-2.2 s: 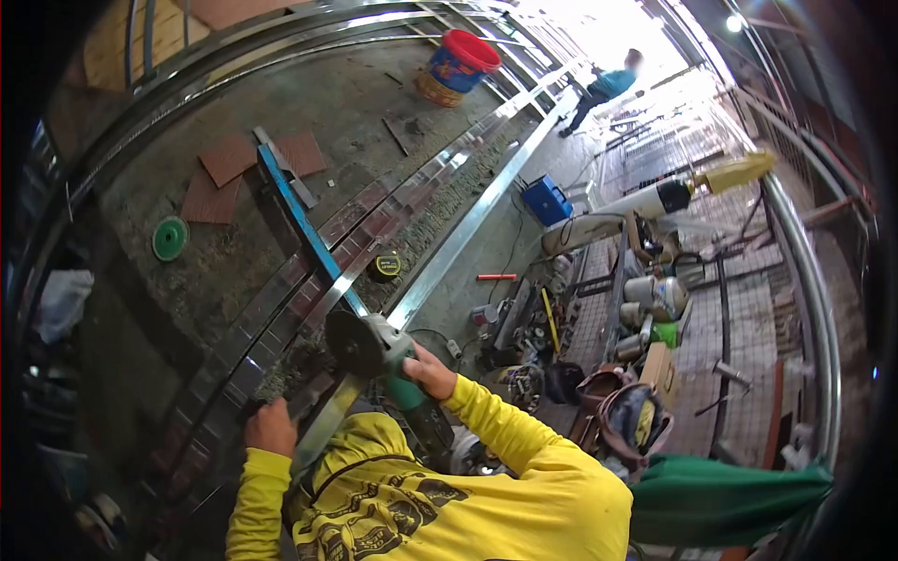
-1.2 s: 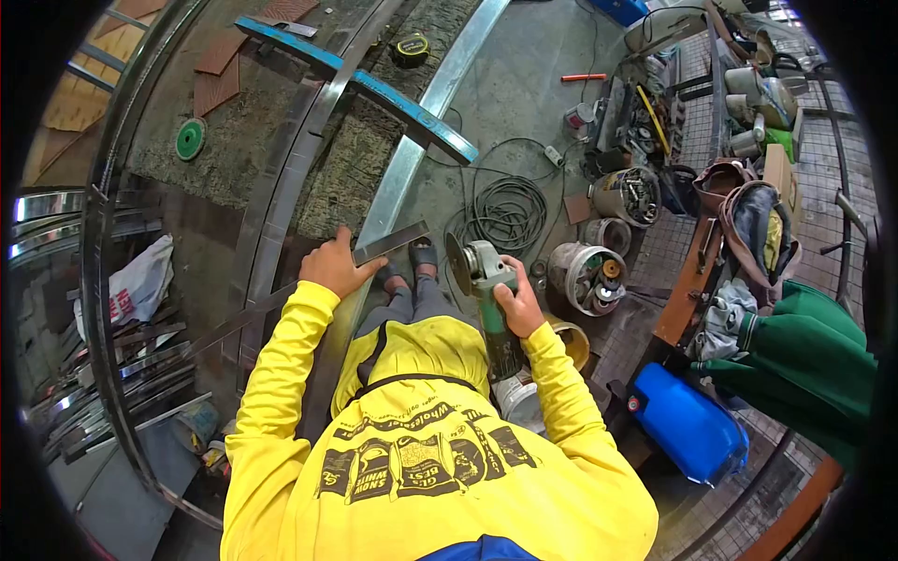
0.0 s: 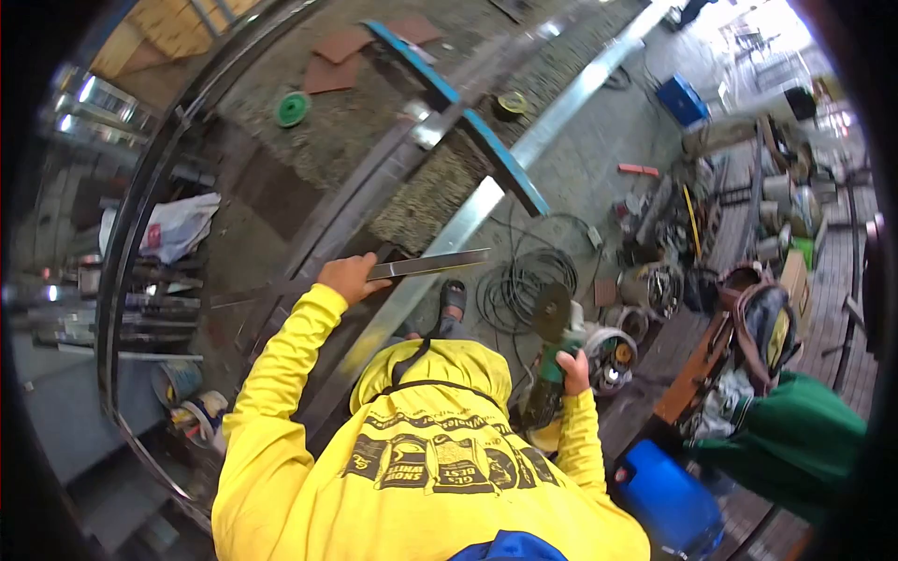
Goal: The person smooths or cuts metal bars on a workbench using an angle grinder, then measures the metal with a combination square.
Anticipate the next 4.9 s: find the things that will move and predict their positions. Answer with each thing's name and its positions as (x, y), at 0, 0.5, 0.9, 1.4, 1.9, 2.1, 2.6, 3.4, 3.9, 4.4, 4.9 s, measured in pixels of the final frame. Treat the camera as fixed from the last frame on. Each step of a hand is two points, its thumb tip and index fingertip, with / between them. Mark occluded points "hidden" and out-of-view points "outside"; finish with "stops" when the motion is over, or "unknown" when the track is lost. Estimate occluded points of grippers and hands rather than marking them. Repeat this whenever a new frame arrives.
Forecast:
green angle grinder: (554, 353) (487, 306) (338, 182) (337, 118) (345, 115) stops
curved stainless steel bar: (354, 276) (228, 296) (203, 362) (224, 354) (241, 263) (248, 259) (229, 294) (295, 137) (291, 161) (285, 167) (240, 223)
left hand: (390, 284)/(368, 268) (244, 295)/(232, 289) (209, 346)/(208, 354) (238, 358)/(241, 378) (253, 256)/(245, 269) (258, 253)/(250, 269) (239, 285)/(239, 310) (318, 121)/(283, 148) (309, 150)/(278, 172) (302, 166)/(269, 183) (245, 232)/(229, 236)
right hand: (560, 356)/(556, 333) (504, 305)/(471, 286) (342, 187)/(326, 201) (336, 108)/(323, 124) (331, 135)/(361, 131) (340, 121)/(366, 119) (448, 47)/(450, 48) (368, 73)/(373, 77) (372, 86)/(377, 85) (368, 74)/(372, 79) (369, 96)/(379, 106)

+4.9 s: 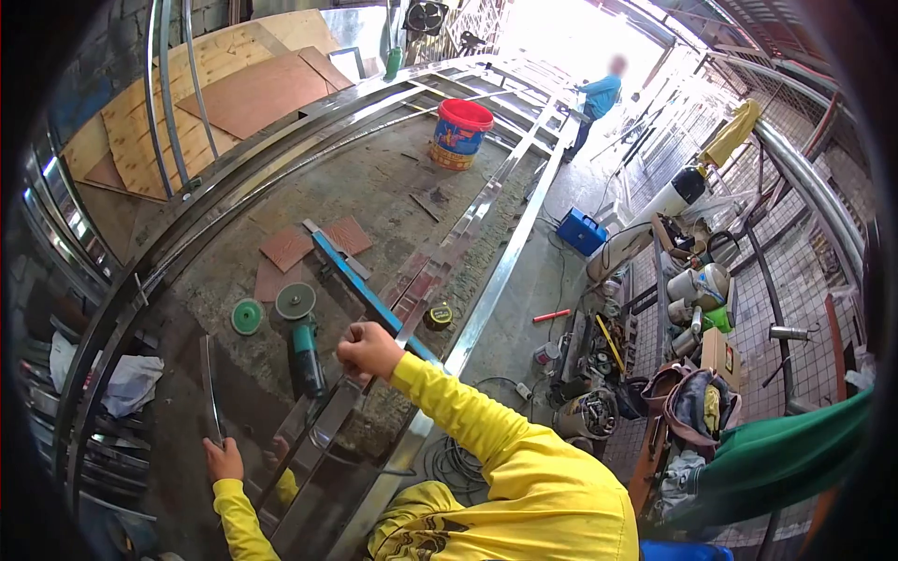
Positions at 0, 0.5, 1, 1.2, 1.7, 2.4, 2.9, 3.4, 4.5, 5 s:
curved stainless steel bar: (216, 428) (214, 557) outside outside hidden hidden hidden hidden hidden hidden
small white chalk piece: (341, 341) (300, 560) hidden hidden hidden hidden hidden hidden hidden hidden
left hand: (224, 439)/(205, 437) outside/(202, 557) outside outside unknown
right hand: (338, 348)/(346, 355) (294, 558)/(294, 558) outside outside unknown

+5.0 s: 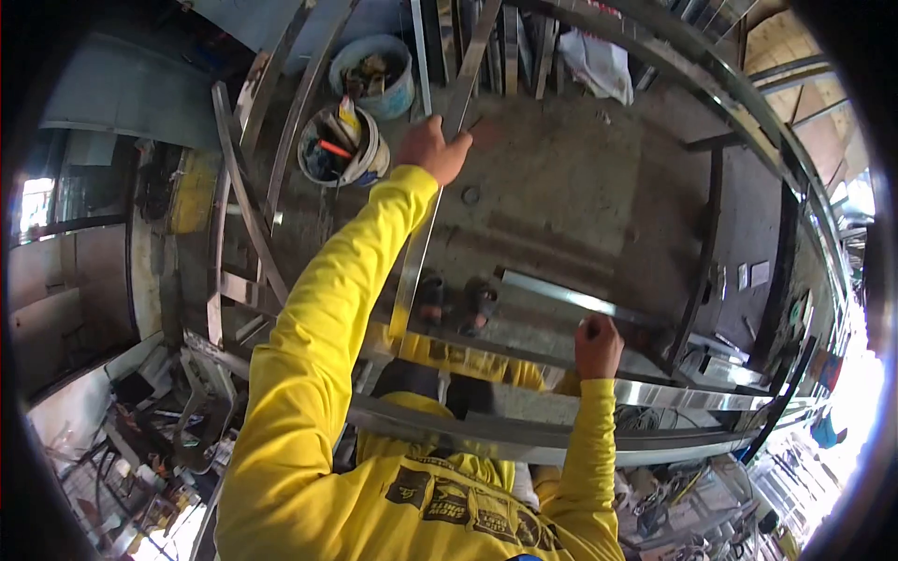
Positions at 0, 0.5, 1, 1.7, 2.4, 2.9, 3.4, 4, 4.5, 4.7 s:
curved stainless steel bar: (443, 147) (443, 143) (449, 147) (429, 189) (412, 218) (439, 134) (438, 138) (400, 220) (374, 220) (380, 216)
small white chalk piece: hidden (584, 323) (585, 322) (555, 329) (437, 317) (436, 312) (436, 315) (417, 317) (399, 318) (398, 322)
left hand: (468, 133)/(433, 115) (462, 133)/(429, 120) (466, 132)/(439, 121) (458, 128)/(428, 111) (464, 132)/(449, 133) (461, 131)/(441, 135) (462, 132)/(446, 137) (415, 144)/(427, 130) (407, 159)/(414, 144) (409, 161)/(414, 146)
right hand: (585, 324)/(589, 319) (586, 325)/(588, 321) (586, 326)/(590, 322) (558, 329)/(557, 327) (445, 314)/(438, 314) (439, 310)/(431, 310) (441, 308)/(434, 312) (431, 296)/(424, 299) (408, 316)/(399, 322) (403, 316)/(399, 324)

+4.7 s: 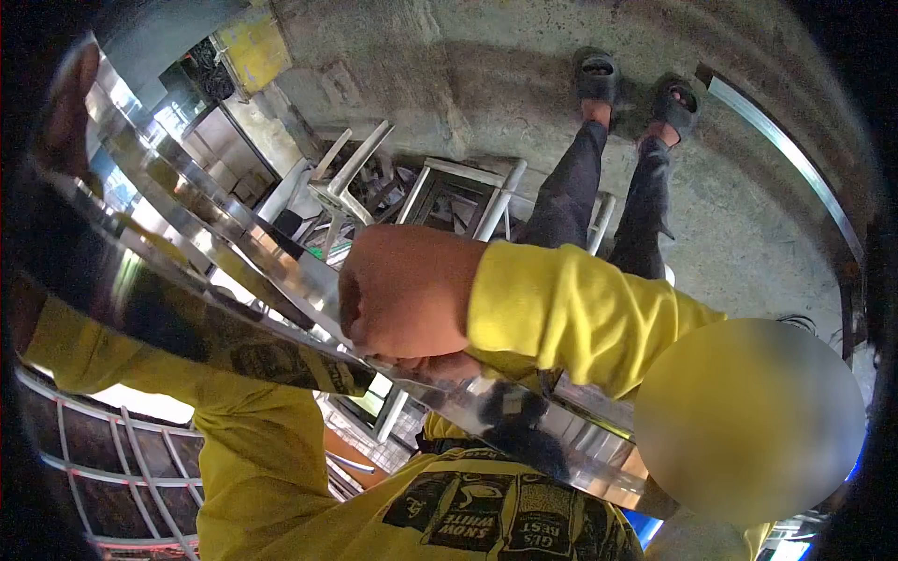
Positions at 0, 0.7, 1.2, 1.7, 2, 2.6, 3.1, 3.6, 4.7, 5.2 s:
curved stainless steel bar: (126, 288) (140, 317) (144, 312) (154, 326) (151, 238) outside outside hidden hidden hidden
small white chalk piece: (368, 358) hidden hidden hidden hidden hidden outside outside hidden hidden
right hand: (381, 338)/(384, 343) (367, 335)/(377, 335) (378, 343)/(391, 338) (396, 347)/(407, 348) (519, 408)/(536, 397) outside outside outside unknown

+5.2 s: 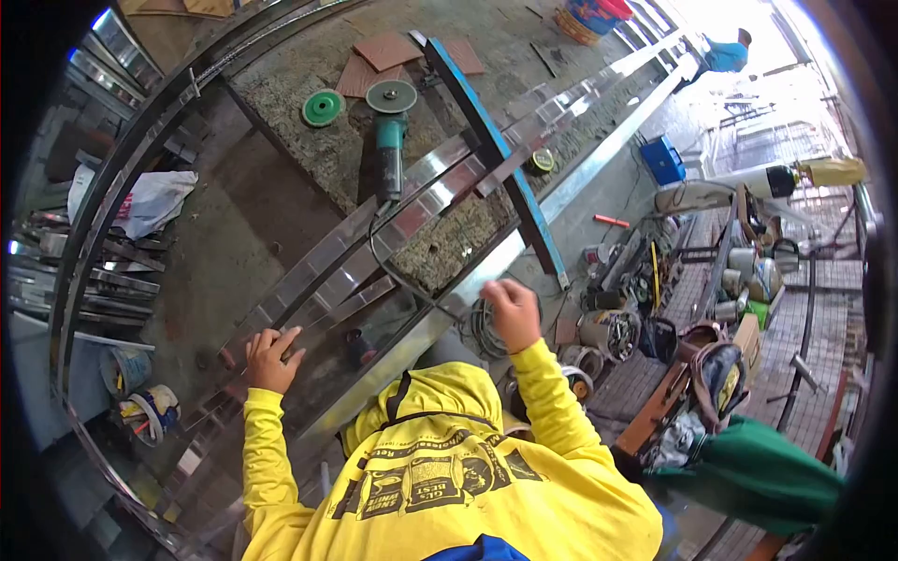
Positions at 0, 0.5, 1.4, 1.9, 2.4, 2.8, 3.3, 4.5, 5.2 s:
curved stainless steel bar: (288, 323) (315, 296) (287, 330) (283, 318) stops
combination square: (427, 59) (427, 59) (515, 25) (323, 252) stops
small white chalk piece: (487, 288) hidden hidden hidden hidden hidden (397, 288) (362, 282) (356, 280)
left hand: (300, 354)/(296, 328) (325, 330)/(318, 295) (305, 344)/(294, 320) (347, 311)/(332, 275) (340, 307)/(344, 278) (340, 304)/(345, 276) (338, 306)/(345, 276) stops
right hand: (488, 284)/(483, 292) (479, 70)/(489, 71) (553, 64)/(548, 71) (355, 299)/(359, 313) (371, 300)/(385, 308) (428, 312)/(421, 303) (400, 286)/(387, 281) (366, 286)/(370, 280) (348, 277)/(355, 274)

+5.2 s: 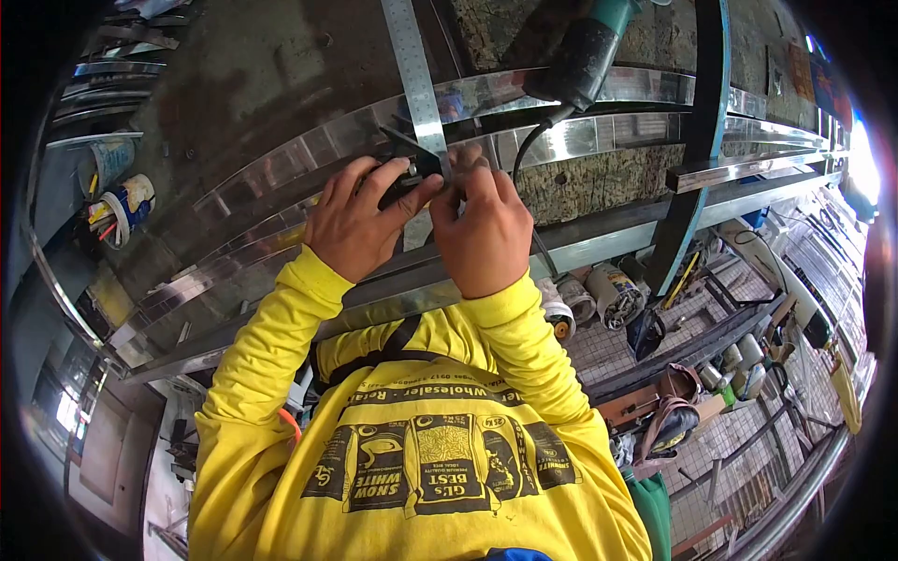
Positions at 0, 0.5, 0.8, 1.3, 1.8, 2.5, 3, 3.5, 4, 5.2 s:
combination square: (427, 129) (427, 125) (424, 126) (421, 133) (416, 133) (403, 121) (421, 117) (421, 128) stops
small white chalk piece: (460, 201) (465, 217) (461, 197) hidden hidden hidden hidden hidden (489, 242) (458, 177)
left hand: (397, 211)/(439, 182) (395, 211)/(436, 181) (399, 209)/(439, 176) (403, 208)/(430, 180) (405, 209)/(429, 180) (368, 224)/(331, 195) (414, 204)/(442, 170) (411, 202)/(440, 171) (415, 201)/(441, 170) (407, 203)/(434, 172)
right hand: (448, 188)/(463, 192) (452, 196)/(461, 192) (448, 178)/(459, 177) (477, 226)/(469, 194) (502, 277)/(492, 284) (436, 234)/(434, 246) (450, 229)/(447, 245) (511, 250)/(512, 243) (504, 246)/(491, 233) (446, 181)/(452, 180)

